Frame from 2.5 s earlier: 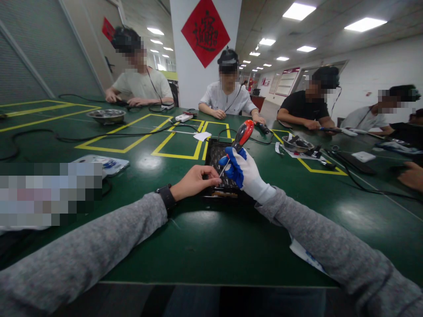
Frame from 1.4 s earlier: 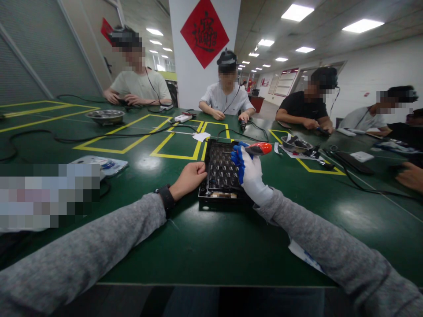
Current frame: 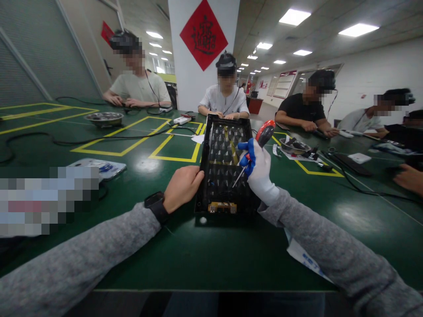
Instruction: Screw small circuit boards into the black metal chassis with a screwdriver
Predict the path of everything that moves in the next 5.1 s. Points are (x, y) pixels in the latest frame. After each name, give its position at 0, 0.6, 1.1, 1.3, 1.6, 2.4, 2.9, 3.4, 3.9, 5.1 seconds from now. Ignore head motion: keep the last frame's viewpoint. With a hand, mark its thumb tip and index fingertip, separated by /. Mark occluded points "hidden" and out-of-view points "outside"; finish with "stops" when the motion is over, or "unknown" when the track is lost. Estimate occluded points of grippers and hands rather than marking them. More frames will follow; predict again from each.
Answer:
black metal chassis: (227, 166) (227, 167) (224, 172) (224, 173) stops
left hand: (203, 171)/(198, 182) (203, 171)/(198, 182) (200, 172)/(194, 183) (200, 172)/(194, 183) (200, 174)/(195, 184) (201, 174)/(195, 185) (209, 172)/(206, 173) (210, 175)/(209, 175) (208, 169)/(208, 170) (208, 169)/(208, 170)
right hand: (256, 139)/(243, 148) (250, 142)/(241, 149) (254, 143)/(246, 148) (248, 146)/(242, 151) (244, 147)/(240, 151) (245, 147)/(241, 151) (251, 144)/(244, 144) (247, 146)/(238, 145) (254, 146)/(243, 143) (254, 145)/(243, 143)

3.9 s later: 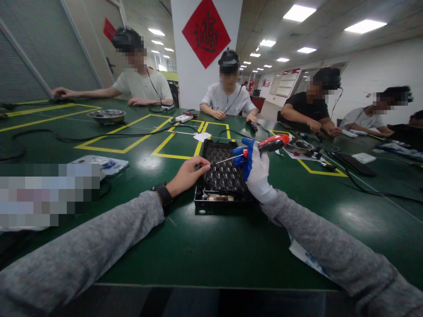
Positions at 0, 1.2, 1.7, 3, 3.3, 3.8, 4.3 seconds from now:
red and black screwdriver: (254, 150) (254, 150) (255, 150) (254, 149) (256, 150) (263, 154) (260, 156)
left hand: (210, 166)/(210, 167) (209, 166)/(209, 168) (210, 167)/(209, 168) (211, 168)/(209, 170) (212, 171)/(212, 170) (216, 176)/(225, 182) (218, 178)/(228, 188)
right hand: (256, 143)/(245, 141) (256, 143)/(245, 140) (251, 143)/(245, 141) (246, 144)/(243, 141) (251, 144)/(245, 142) (255, 149)/(247, 151) (251, 151)/(245, 154)

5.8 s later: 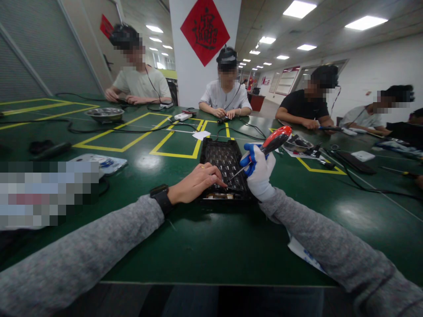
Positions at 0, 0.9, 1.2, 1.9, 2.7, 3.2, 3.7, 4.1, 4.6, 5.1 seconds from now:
red and black screwdriver: (262, 152) (248, 141) (244, 140) (241, 140) (240, 143) (241, 142) (241, 142) (242, 142) (242, 142) (243, 137)
left hand: (219, 177)/(230, 187) (236, 178)/(233, 181) (233, 177)/(230, 180) (234, 179)/(235, 181) (234, 182)/(229, 183) (235, 182)/(230, 182) (234, 180)/(230, 179) (235, 180)/(231, 182) (235, 180)/(229, 183) (231, 170)/(231, 174)
right hand: (255, 145)/(249, 147) (248, 135)/(236, 139) (243, 140)/(233, 140) (246, 140)/(230, 145) (243, 145)/(233, 144) (245, 144)/(234, 143) (245, 144)/(234, 143) (245, 144)/(231, 145) (245, 145)/(233, 144) (246, 139)/(237, 138)

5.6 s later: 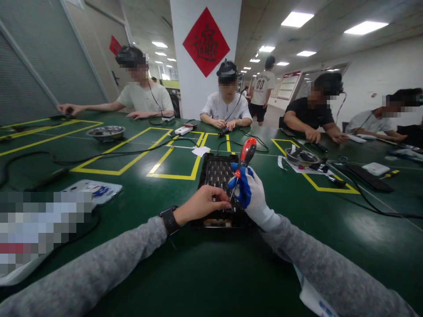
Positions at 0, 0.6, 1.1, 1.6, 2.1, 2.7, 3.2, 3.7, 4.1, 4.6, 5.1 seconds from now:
red and black screwdriver: (241, 166) (241, 168) (239, 168) (242, 171) (241, 171) (242, 171) (250, 170) (240, 175) (258, 171) (259, 174) (258, 177)
left hand: (232, 207)/(229, 206) (231, 204)/(231, 206) (232, 209)/(232, 207) (231, 212)/(231, 210) (231, 212)/(231, 212) (232, 213)/(230, 210) (227, 197)/(228, 198) (215, 188)/(200, 194) (218, 192)/(216, 183) (221, 194)/(223, 187) (219, 196)/(224, 190)
right hand: (245, 168)/(235, 167) (246, 170)/(235, 167) (243, 172)/(233, 170) (246, 171)/(233, 170) (243, 173)/(232, 170) (243, 172)/(233, 169) (254, 170)/(244, 166) (233, 174)/(232, 172) (259, 170)/(252, 165) (261, 173)/(253, 164) (259, 174)/(250, 167)

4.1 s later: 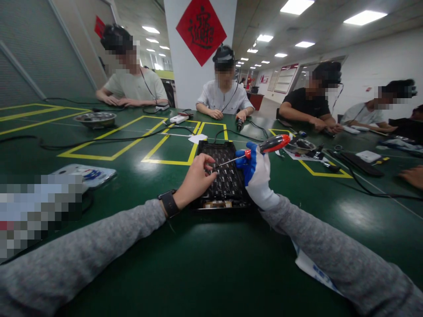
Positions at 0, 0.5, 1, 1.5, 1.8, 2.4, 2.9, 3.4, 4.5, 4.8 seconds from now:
red and black screwdriver: (256, 151) (258, 151) (258, 152) (257, 151) (257, 150) (252, 151) (252, 148) (266, 154) (246, 157) (251, 154)
left hand: (216, 173)/(214, 164) (219, 175)/(222, 168) (217, 177)/(223, 171) (218, 179)/(223, 172) (216, 178)/(224, 173) (216, 180)/(224, 176) (220, 181)/(224, 175) (220, 169)/(225, 181) (229, 182)/(229, 199) (229, 182)/(229, 200)
right hand: (258, 148)/(251, 145) (261, 149)/(252, 143) (258, 149)/(249, 144) (257, 149)/(249, 142) (255, 148)/(250, 142) (245, 148)/(246, 149) (244, 150)/(241, 146) (265, 150)/(250, 157) (242, 154)/(235, 160) (248, 151)/(239, 159)

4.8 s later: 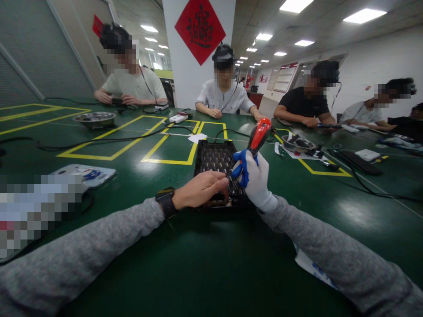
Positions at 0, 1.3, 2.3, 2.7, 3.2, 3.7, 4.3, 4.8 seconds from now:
red and black screwdriver: (251, 153) (244, 150) (239, 149) stops
left hand: (229, 182)/(229, 200) (231, 191)/(229, 191) (230, 187)/(230, 188) (230, 186)/(230, 187) (230, 183)/(228, 183) (230, 187)/(231, 187) (230, 191)/(231, 189) (229, 191)/(229, 189)
right hand: (248, 150)/(239, 158) (246, 146)/(234, 148) stops

